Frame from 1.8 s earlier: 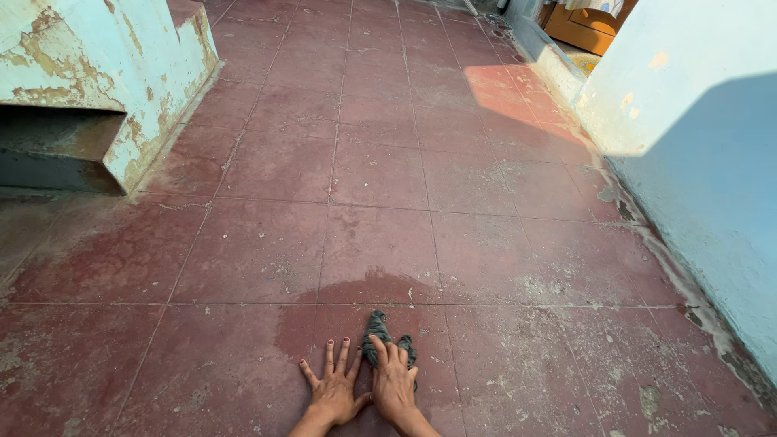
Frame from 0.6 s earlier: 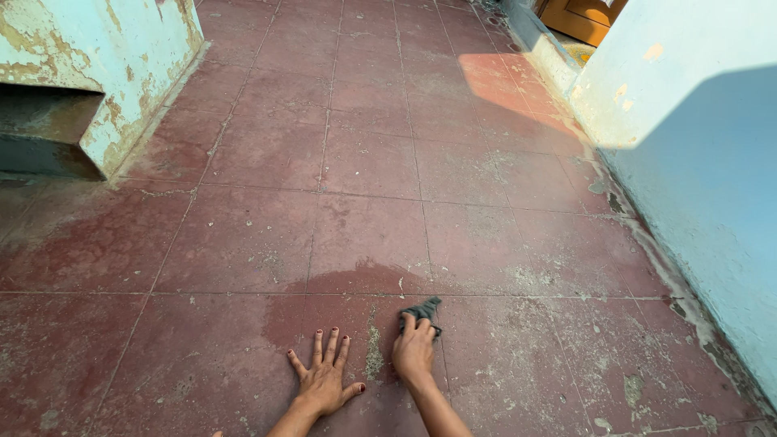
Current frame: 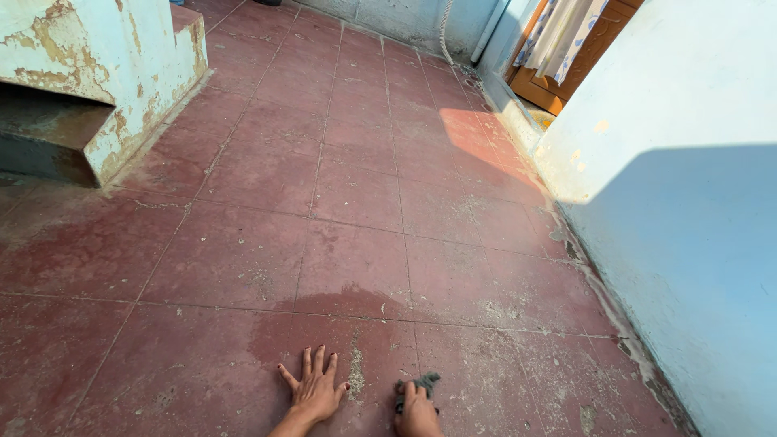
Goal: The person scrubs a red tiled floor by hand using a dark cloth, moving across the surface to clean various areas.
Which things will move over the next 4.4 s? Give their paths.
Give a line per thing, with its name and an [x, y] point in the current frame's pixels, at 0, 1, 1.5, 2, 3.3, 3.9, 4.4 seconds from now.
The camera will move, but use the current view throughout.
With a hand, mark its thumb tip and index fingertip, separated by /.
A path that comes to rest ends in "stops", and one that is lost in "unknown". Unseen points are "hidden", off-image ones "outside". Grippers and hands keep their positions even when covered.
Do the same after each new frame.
dark gray cloth: [419, 390] [405, 330] [512, 409] [504, 400] outside outside outside
left hand: [345, 387]/[332, 354] [340, 377]/[334, 344] [336, 377]/[328, 343] [326, 385]/[320, 350] [523, 422]/[519, 390] outside outside/[531, 415]
right hand: [401, 411]/[405, 389] [421, 348]/[408, 336] [517, 434]/[513, 406] [501, 406]/[498, 388] outside outside outside

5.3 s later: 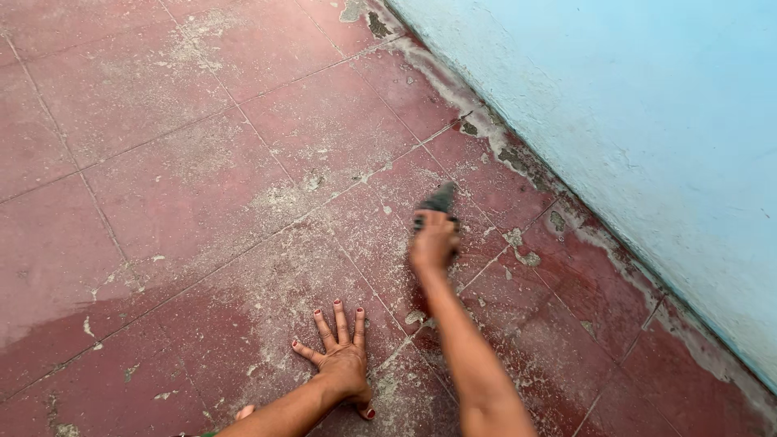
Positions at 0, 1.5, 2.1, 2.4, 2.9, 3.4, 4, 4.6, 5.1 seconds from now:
dark gray cloth: [437, 206] [248, 204] [634, 257] [495, 190] [541, 240] [390, 260] [475, 333] [500, 378] [395, 302]
left hand: [378, 411]/[355, 308] [382, 309]/[359, 254] [386, 317]/[354, 247] [385, 320]/[353, 250] [385, 321]/[350, 251] [381, 316]/[352, 252] [365, 305]/[362, 286] [353, 340]/[353, 301] [363, 323]/[366, 300]
right hand: [429, 232]/[424, 220] [267, 225]/[232, 224] [611, 270]/[635, 258] [474, 216]/[480, 191] [538, 281]/[537, 249] [391, 300]/[384, 276] [430, 363]/[453, 334] [465, 392]/[486, 379] [407, 340]/[409, 319]

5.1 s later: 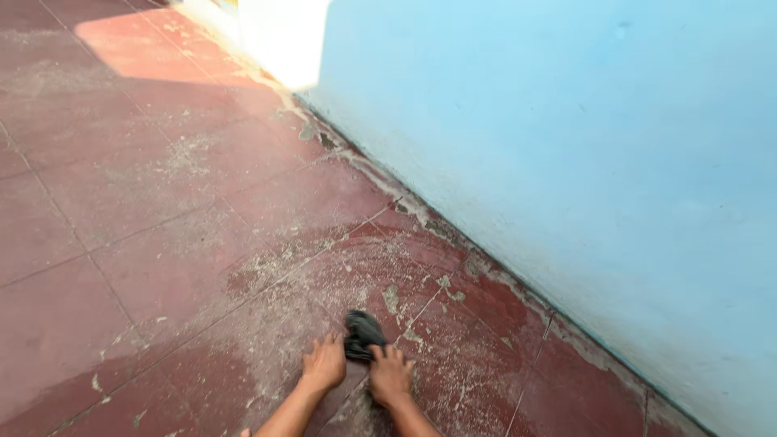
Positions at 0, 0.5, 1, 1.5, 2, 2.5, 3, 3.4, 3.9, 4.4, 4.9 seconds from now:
dark gray cloth: [362, 335] [377, 362] [475, 365] [448, 351] [377, 337] [531, 353] [257, 298] [541, 319] [476, 328] [491, 381] [254, 348]
left hand: [337, 354]/[337, 336] [349, 360]/[342, 335] [349, 406]/[354, 353] [353, 398]/[352, 350] [356, 404]/[356, 352] [357, 406]/[356, 350] [354, 387]/[356, 353] [356, 403]/[357, 351] [355, 402]/[358, 348] [349, 366]/[345, 329] [326, 342]/[322, 313]
right hand: [374, 366]/[374, 349] [367, 388]/[362, 362] [460, 386]/[466, 374] [451, 376]/[452, 347] [385, 362]/[365, 334] [514, 353]/[523, 348] [280, 314]/[255, 315] [537, 339]/[539, 320] [461, 320]/[463, 333] [472, 399]/[486, 373] [287, 375]/[283, 354]

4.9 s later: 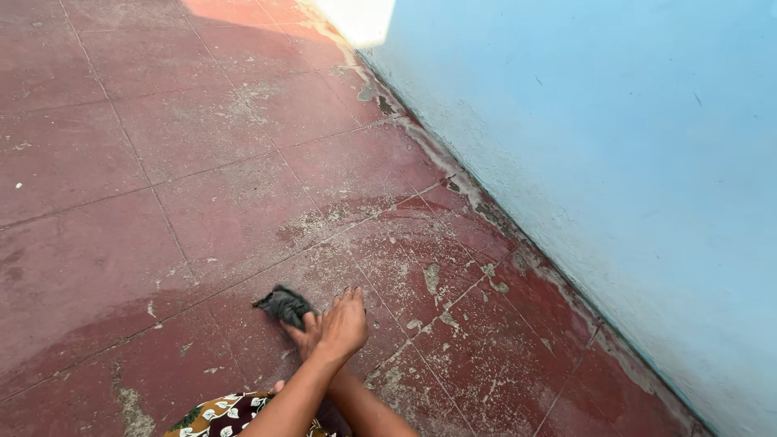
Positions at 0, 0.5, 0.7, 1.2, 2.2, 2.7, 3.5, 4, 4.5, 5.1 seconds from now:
dark gray cloth: [285, 306] [516, 338] [433, 305] [511, 317] [535, 298] [409, 218] [561, 295] [506, 273] [308, 240] [473, 311]
left hand: [357, 313]/[356, 283] [371, 337]/[380, 313] [369, 337]/[370, 309] [358, 346]/[370, 308] [366, 336]/[372, 309] [371, 336]/[369, 310] [369, 350]/[370, 318] [370, 343]/[370, 313] [371, 346]/[369, 310] [368, 337]/[366, 311]
right hand: [314, 337]/[312, 316] [507, 340]/[514, 353] [422, 333]/[415, 305] [514, 319]/[513, 337] [533, 320]/[537, 299] [386, 223]/[383, 219] [552, 309]/[550, 292] [492, 264]/[499, 264] [339, 262]/[313, 249] [457, 332]/[461, 308]

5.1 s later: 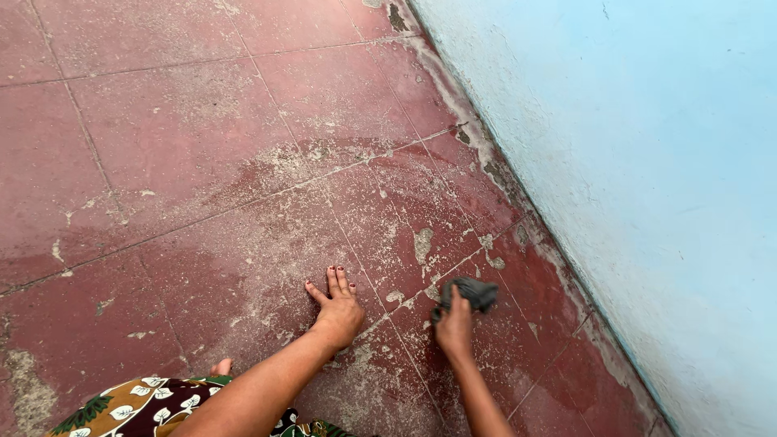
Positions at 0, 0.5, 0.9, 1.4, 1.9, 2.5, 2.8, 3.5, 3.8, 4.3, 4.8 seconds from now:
dark gray cloth: [469, 295] [446, 230] [448, 281] [422, 284] [365, 278] [465, 355] [361, 346] [385, 325] [500, 349] [408, 289] [446, 316]
left hand: [349, 316]/[350, 286] [352, 318]/[353, 283] [345, 316]/[352, 283] [332, 353]/[351, 280] [331, 353]/[351, 285] [378, 318]/[393, 289] [376, 303]/[395, 288] [354, 340]/[368, 303] [345, 343]/[363, 315] stops
right hand: [448, 315]/[456, 290] [435, 219]/[435, 195] [440, 314]/[437, 290] [433, 304]/[429, 288] [374, 312]/[372, 291] [454, 383]/[454, 362] [352, 377]/[343, 358] [367, 373]/[373, 347] [494, 355]/[498, 351] [409, 334]/[395, 300] [440, 348]/[432, 314]

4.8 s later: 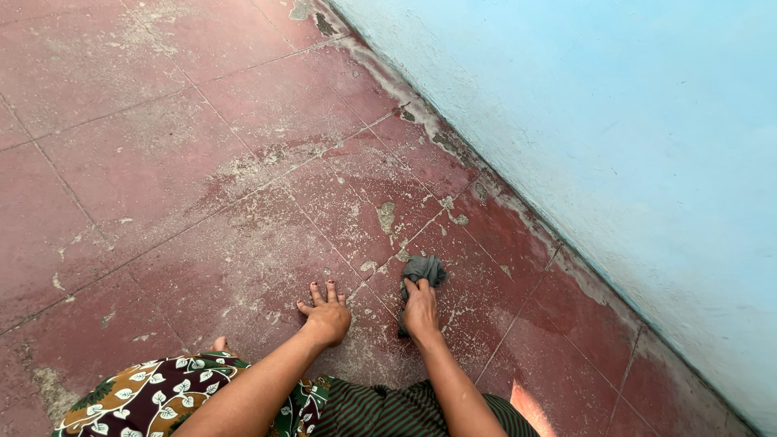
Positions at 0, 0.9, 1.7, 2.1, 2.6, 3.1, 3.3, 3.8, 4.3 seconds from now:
dark gray cloth: [421, 277] [425, 271] [387, 282] [387, 284] [385, 282] [352, 249] [349, 257] [372, 287] [388, 292]
left hand: [334, 320]/[341, 291] [336, 313]/[340, 296] [330, 274]/[326, 273] [330, 298]/[322, 277] [327, 301]/[323, 272] [325, 301]/[302, 276] stops
right hand: [422, 305]/[410, 278] [416, 291]/[411, 268] [376, 300]/[375, 283] [368, 308]/[371, 290] [366, 298]/[372, 279] [329, 262]/[331, 250] [331, 279]/[332, 265] [388, 266]/[395, 262] [335, 278]/[324, 270]

